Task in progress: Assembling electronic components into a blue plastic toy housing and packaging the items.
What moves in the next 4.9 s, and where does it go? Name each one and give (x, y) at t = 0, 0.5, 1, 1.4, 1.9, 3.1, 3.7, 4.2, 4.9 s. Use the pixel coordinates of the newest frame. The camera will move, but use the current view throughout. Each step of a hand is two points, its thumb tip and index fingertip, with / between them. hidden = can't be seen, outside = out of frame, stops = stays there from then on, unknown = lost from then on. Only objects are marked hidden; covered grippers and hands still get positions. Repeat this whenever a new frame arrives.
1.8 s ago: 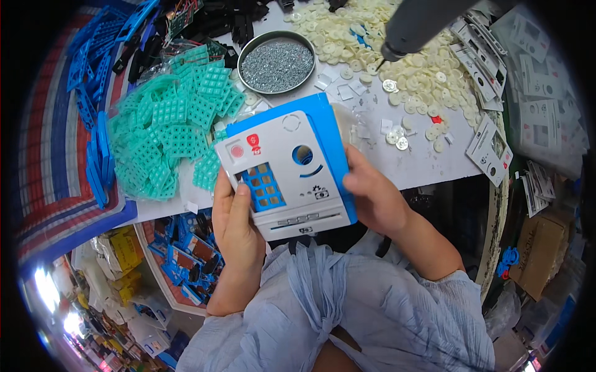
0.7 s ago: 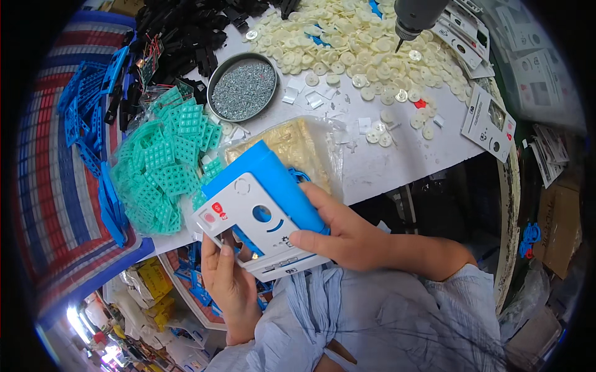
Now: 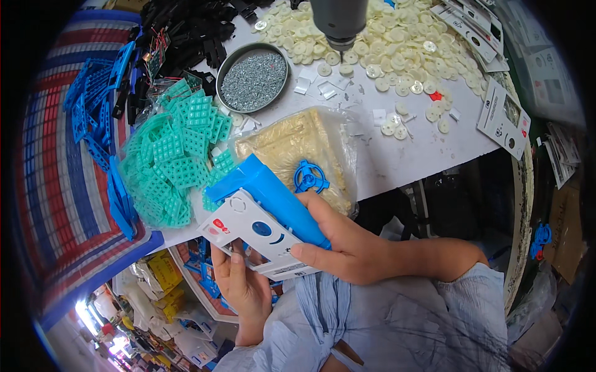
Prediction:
white printed faceplate: (255, 238) (249, 253) (251, 240) (251, 245) (251, 244) (256, 225) (258, 214) (279, 218) (273, 203)
blue plastic toy housing: (271, 210) (261, 214) (263, 210) (264, 212) (262, 214) (261, 207) (261, 197) (284, 198) (276, 188)
left hand: (235, 255)/(219, 225) (216, 279)/(196, 247) (226, 248)/(219, 229) (219, 252)/(213, 234) (220, 248)/(216, 230) (212, 231)/(219, 208) (199, 211)/(218, 190) (195, 210)/(236, 192) (183, 171)/(239, 159)
right hand: (294, 251)/(280, 212) (293, 252)/(274, 214) (292, 258)/(283, 222) (292, 260)/(285, 221) (291, 262)/(283, 221) (290, 238)/(281, 208) (307, 238)/(292, 202) (329, 247)/(318, 200) (323, 234)/(309, 173)

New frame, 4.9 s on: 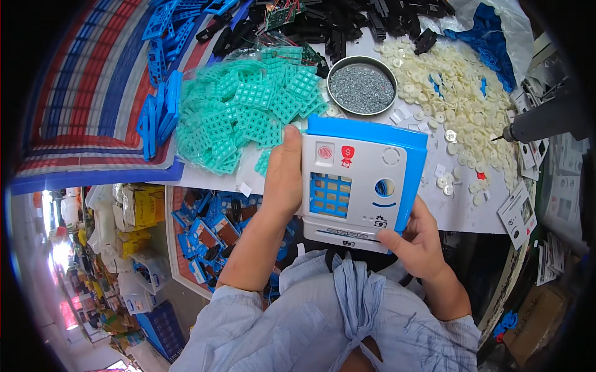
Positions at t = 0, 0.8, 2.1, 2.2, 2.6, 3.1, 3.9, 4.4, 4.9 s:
white printed faceplate: (352, 193) (360, 200) (364, 185) (364, 181) (369, 178) (375, 178) (366, 185) (357, 179) (358, 173)
blue plastic toy housing: (361, 182) (374, 189) (375, 176) (375, 171) (376, 167) (382, 166) (370, 188) (359, 182) (358, 181)
left hand: (289, 123)/(336, 143) (300, 127)/(332, 155) (307, 138)/(338, 155) (313, 131)/(341, 154) (340, 162)/(347, 150) (371, 198)/(346, 162) (337, 178)/(335, 168) (325, 176)/(316, 147) (351, 206)/(362, 184)
right hand: (379, 236)/(385, 185) (376, 252)/(388, 202) (384, 230)/(395, 179) (382, 227)/(396, 177) (400, 214)/(398, 170) (392, 205)/(403, 172) (391, 203)/(417, 153) (380, 194)/(395, 154) (407, 178)/(413, 154)

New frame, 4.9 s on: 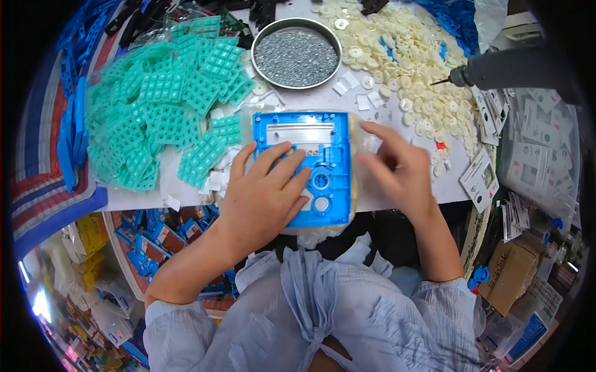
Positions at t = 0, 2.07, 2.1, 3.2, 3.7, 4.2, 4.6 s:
gray electric screwdriver: (521, 70) (521, 70) (521, 70) (500, 54) (502, 84) (503, 106) (467, 226)
left hand: (299, 200)/(308, 173) (299, 205)/(317, 184) (299, 205)/(317, 184) (306, 202)/(324, 181) (302, 61)/(300, 54) (302, 50)/(286, 52) (324, 205)/(331, 200)
right hand: (361, 159)/(367, 130) (330, 183)/(345, 184) (329, 184)/(345, 185) (517, 58)/(502, 22) (498, 59)/(467, 14) (484, 98)/(455, 44) (459, 273)/(458, 207)

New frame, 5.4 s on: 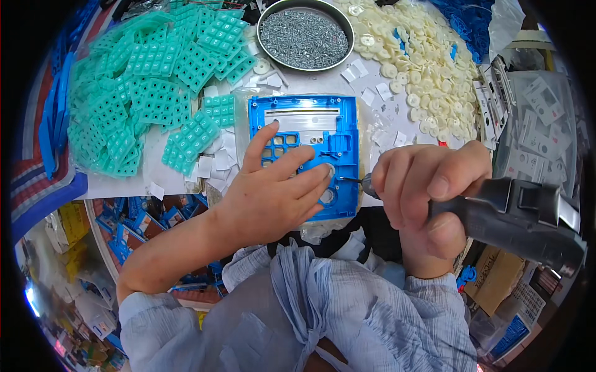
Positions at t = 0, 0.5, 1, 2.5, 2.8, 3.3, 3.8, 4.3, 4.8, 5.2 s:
gray electric screwdriver: (484, 216) (446, 226) (526, 191) (542, 95) stops
green rubber keypad: hidden hidden (146, 61) (128, 77) (272, 148) (279, 163) (276, 163) (273, 163) (279, 162) (279, 162)
brown and green circuit board with wires: hidden hidden hidden hidden hidden hidden hidden outside (134, 15) (80, 45)
left hand: (313, 208)/(322, 182) (315, 196)/(320, 184) (282, 165)/(283, 144) (106, 99)/(116, 83) (244, 195)/(246, 176) (259, 201)/(267, 183) (260, 204)/(266, 188) (249, 219)/(262, 185) outside (67, 73)/(71, 73)
right hand: (425, 243)/(442, 179) (339, 212)/(365, 189) (513, 198)/(516, 134) (179, 45)/(195, 31) (273, 137)/(257, 110) (277, 156)/(264, 142) (304, 222)/(290, 159) (305, 230)/(287, 162) (320, 228)/(314, 166) (329, 202)/(327, 155)

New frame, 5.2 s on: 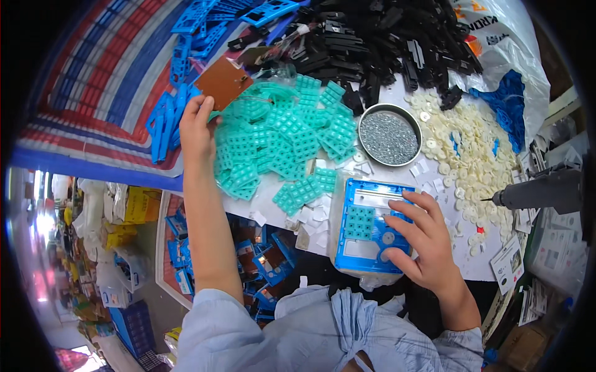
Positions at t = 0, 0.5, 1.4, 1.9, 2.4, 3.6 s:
brown and green circuit board with wires: (223, 83) (196, 68) (361, 149) (342, 157) (341, 171) (315, 194)
green circuit board with wires: (261, 56) (256, 60) (260, 91) stops
left hand: (209, 98)/(211, 100) (181, 86)/(189, 86) (322, 188)/(330, 182) (329, 154)/(329, 138) (330, 166)/(328, 153) (284, 188)/(309, 165)
right hand: (385, 255)/(390, 223) (368, 243)/(372, 219) (376, 138)/(351, 142) (361, 180)/(344, 164) (372, 170)/(358, 166) (368, 197)/(358, 202)

